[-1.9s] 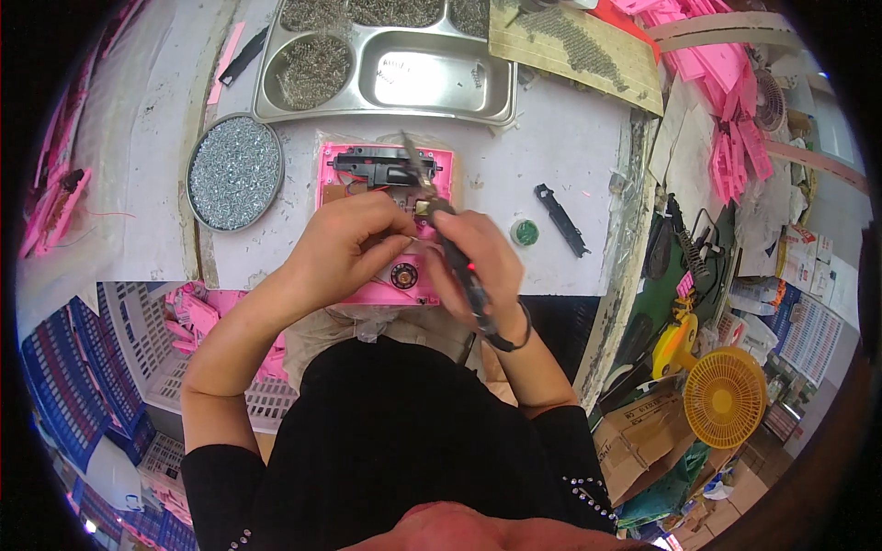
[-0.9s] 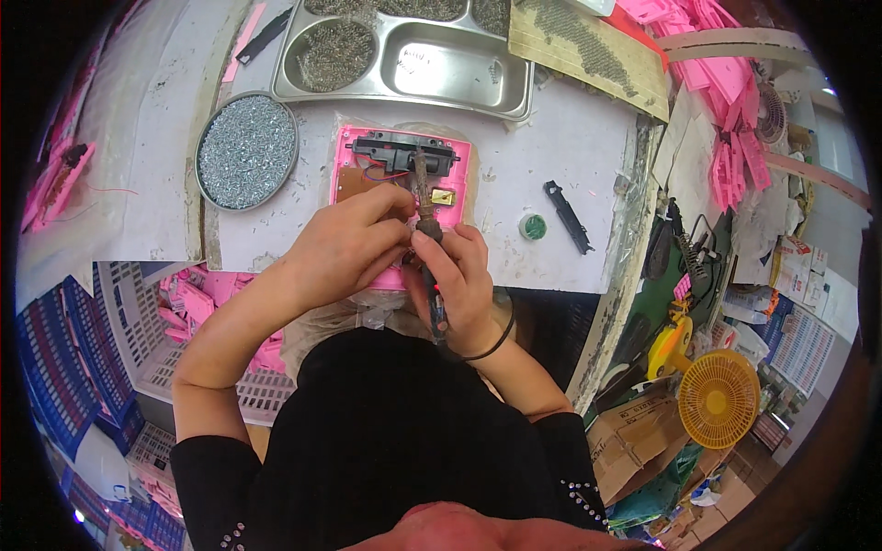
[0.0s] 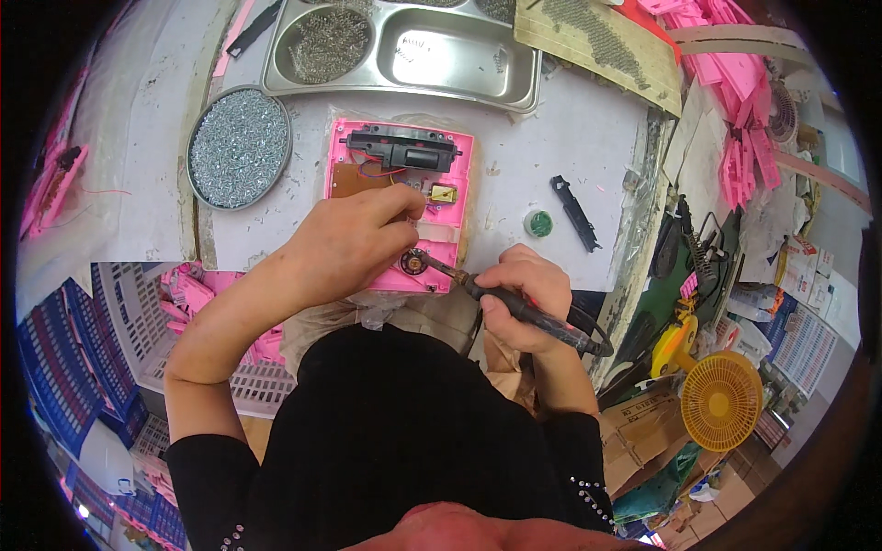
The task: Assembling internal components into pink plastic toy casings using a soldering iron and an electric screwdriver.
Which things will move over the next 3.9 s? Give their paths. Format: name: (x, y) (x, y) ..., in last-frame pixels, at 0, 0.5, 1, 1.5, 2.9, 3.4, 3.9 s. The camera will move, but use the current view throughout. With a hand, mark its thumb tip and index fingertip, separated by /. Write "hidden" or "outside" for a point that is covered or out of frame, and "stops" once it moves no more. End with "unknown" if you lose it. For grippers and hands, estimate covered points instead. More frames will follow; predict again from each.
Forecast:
soldering iron: (504, 299) (507, 301) (527, 312) (509, 307) (670, 332) (689, 341) (550, 305)
right hand: (481, 301)/(483, 281) (486, 300)/(490, 278) (504, 309)/(509, 287) (484, 309)/(489, 289) (670, 327)/(675, 317) (688, 342)/(694, 335) (516, 305)/(526, 287)

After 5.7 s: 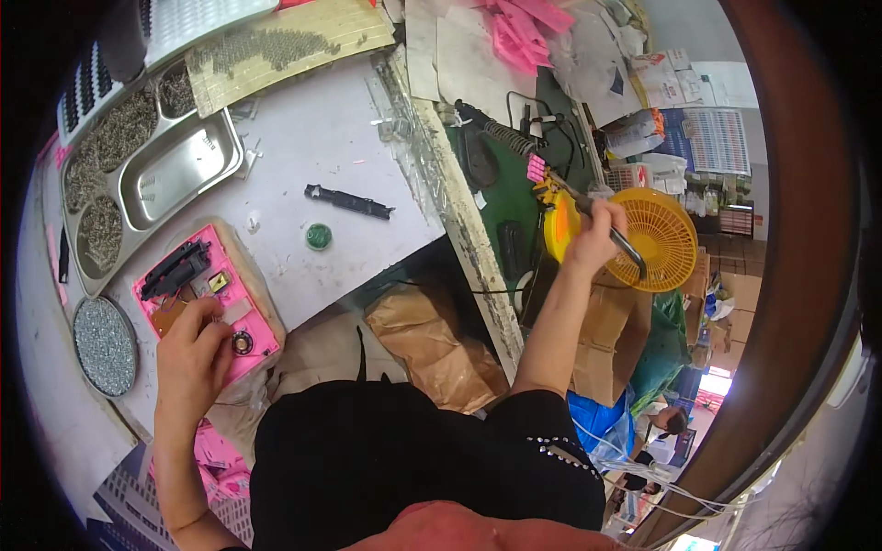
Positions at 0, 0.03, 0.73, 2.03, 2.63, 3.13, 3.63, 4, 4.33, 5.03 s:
soldering iron: (590, 209) (585, 204) (509, 152) stops
left hand: (225, 341)/(222, 332) (226, 340)/(223, 331) (226, 360)/(218, 331) (230, 345)/(224, 310) (229, 321)/(221, 283) (235, 318)/(229, 280) (223, 323)/(214, 288) (226, 328)/(217, 288) (222, 340)/(217, 296) (236, 328)/(230, 285)
right hand: (598, 203)/(598, 204) (592, 196)/(592, 197) (395, 244)/(398, 209) (235, 273)/(243, 266) (243, 268)/(252, 264) (242, 293)/(241, 278) (236, 274)/(248, 270) (233, 276)/(246, 266) outside (520, 27)/(516, 12)

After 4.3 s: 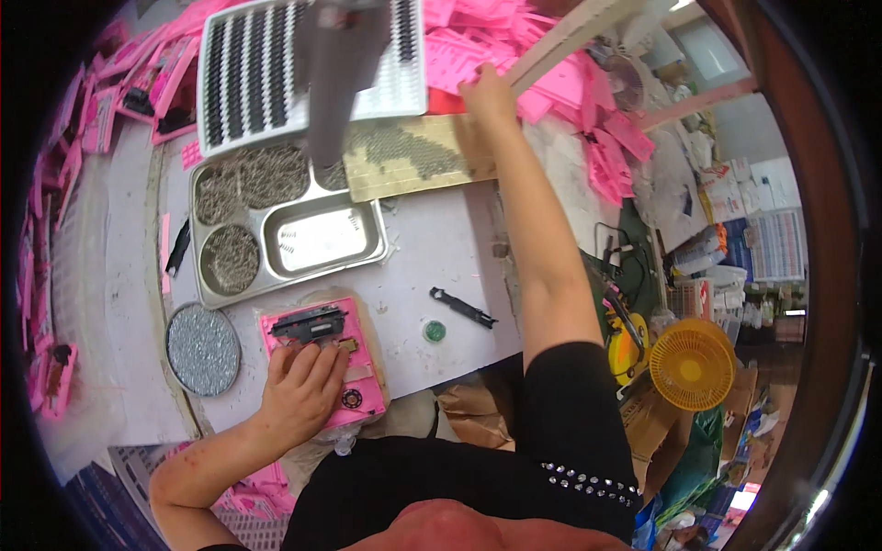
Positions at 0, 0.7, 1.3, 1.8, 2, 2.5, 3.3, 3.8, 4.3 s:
pink plastic back cover: hidden (577, 141) (272, 290) (336, 351) (332, 352) (326, 357) (328, 357) (329, 356) (325, 348)
left hand: (330, 386)/(342, 352) (347, 381)/(357, 347) (299, 382)/(282, 330) (319, 379)/(271, 324) (314, 374)/(269, 322) (294, 387)/(268, 350) (303, 406)/(282, 374) (288, 406)/(278, 379) (314, 429)/(283, 397)
right hand: (466, 85)/(480, 74) (621, 191)/(619, 174) (350, 350)/(361, 243) (375, 371)/(377, 330) (369, 365)/(368, 333) (362, 371)/(349, 340) (363, 371)/(340, 340) (366, 380)/(347, 343) (326, 423)/(292, 406)

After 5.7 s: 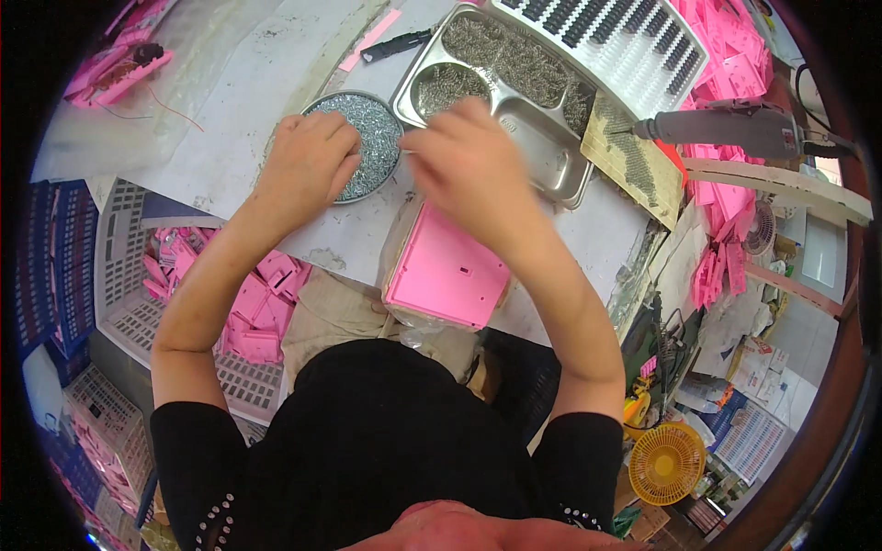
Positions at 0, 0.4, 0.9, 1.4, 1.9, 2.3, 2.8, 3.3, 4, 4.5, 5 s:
gray electric screwdriver: (724, 131) (724, 131) (724, 131) (724, 131) (724, 131) (724, 131) (724, 131) (724, 131) (724, 131) (724, 131) (675, 293)
left hand: (356, 159)/(352, 150) (335, 155)/(324, 153) (434, 193)/(415, 193) (437, 198)/(409, 192) (456, 243)/(457, 234) (472, 249)/(475, 242) (442, 222)/(440, 218) (471, 211)/(468, 205) (486, 162)/(484, 147) (340, 138)/(327, 139) (434, 301)/(434, 294)
right hand: (418, 160)/(415, 149) (355, 134)/(366, 130) (466, 172)/(468, 173) (524, 271)/(521, 272) (488, 265)/(496, 261) (501, 289)/(509, 276) (474, 301)/(479, 285) (487, 308)/(497, 286) (528, 299)/(538, 285) (738, 159)/(783, 173) (608, 293)/(615, 222)

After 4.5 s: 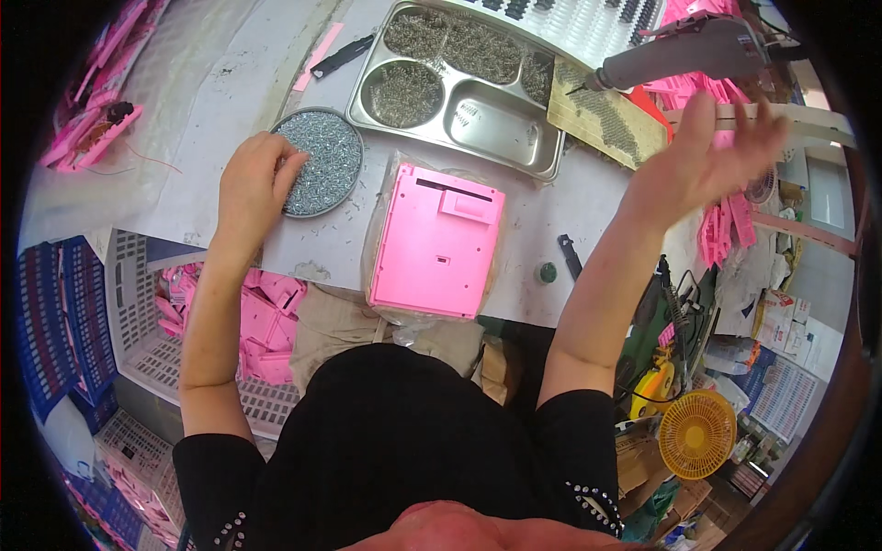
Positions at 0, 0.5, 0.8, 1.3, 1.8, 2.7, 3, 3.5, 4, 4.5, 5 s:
gray electric screwdriver: (682, 55) (633, 236) (642, 371) (639, 372) (636, 373) (543, 392) (559, 351) (571, 301) (589, 202) (572, 178) (620, 261)
left hand: (301, 157)/(289, 161) (413, 296)/(409, 288) (441, 321)/(441, 309) (438, 324)/(435, 315) (437, 323)/(437, 314) (426, 280)/(408, 273) (429, 281)/(411, 274) (431, 283)/(416, 275) (431, 288)/(418, 279) (427, 282)/(418, 273) (428, 274)/(428, 262)
right hand: (692, 82)/(749, 88) (562, 253)/(557, 176) (604, 410)/(607, 369) (598, 412)/(598, 373) (592, 413)/(597, 374) (469, 363)/(494, 358) (477, 324)/(503, 321) (483, 270)/(511, 268) (507, 177)/(532, 183) (487, 168)/(508, 170) (597, 313)/(571, 250)

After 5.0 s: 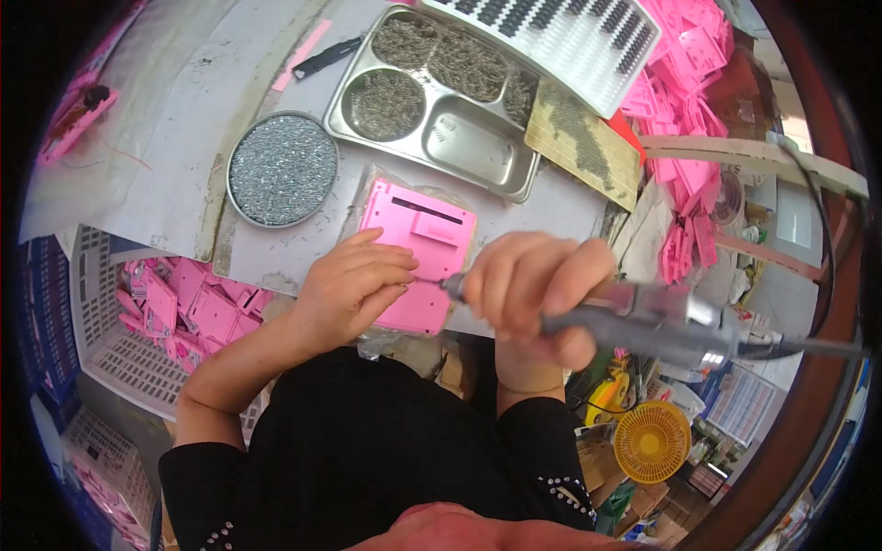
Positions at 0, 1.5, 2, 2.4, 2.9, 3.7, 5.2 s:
gray electric screwdriver: (599, 314) (491, 219) (491, 286) (474, 308) (427, 323) (462, 394) (497, 182)
left hand: (401, 292)/(403, 281) (311, 183)/(294, 184) (358, 252)/(357, 241) (324, 210)/(316, 200) (300, 158)/(287, 159) (370, 329)/(354, 317) (357, 330)/(377, 287)
right hand: (576, 365)/(557, 305) (390, 199)/(423, 198) (435, 300)/(429, 246) (382, 313)/(392, 276) (336, 307)/(346, 302) (419, 427)/(424, 378) (419, 169)/(429, 157)

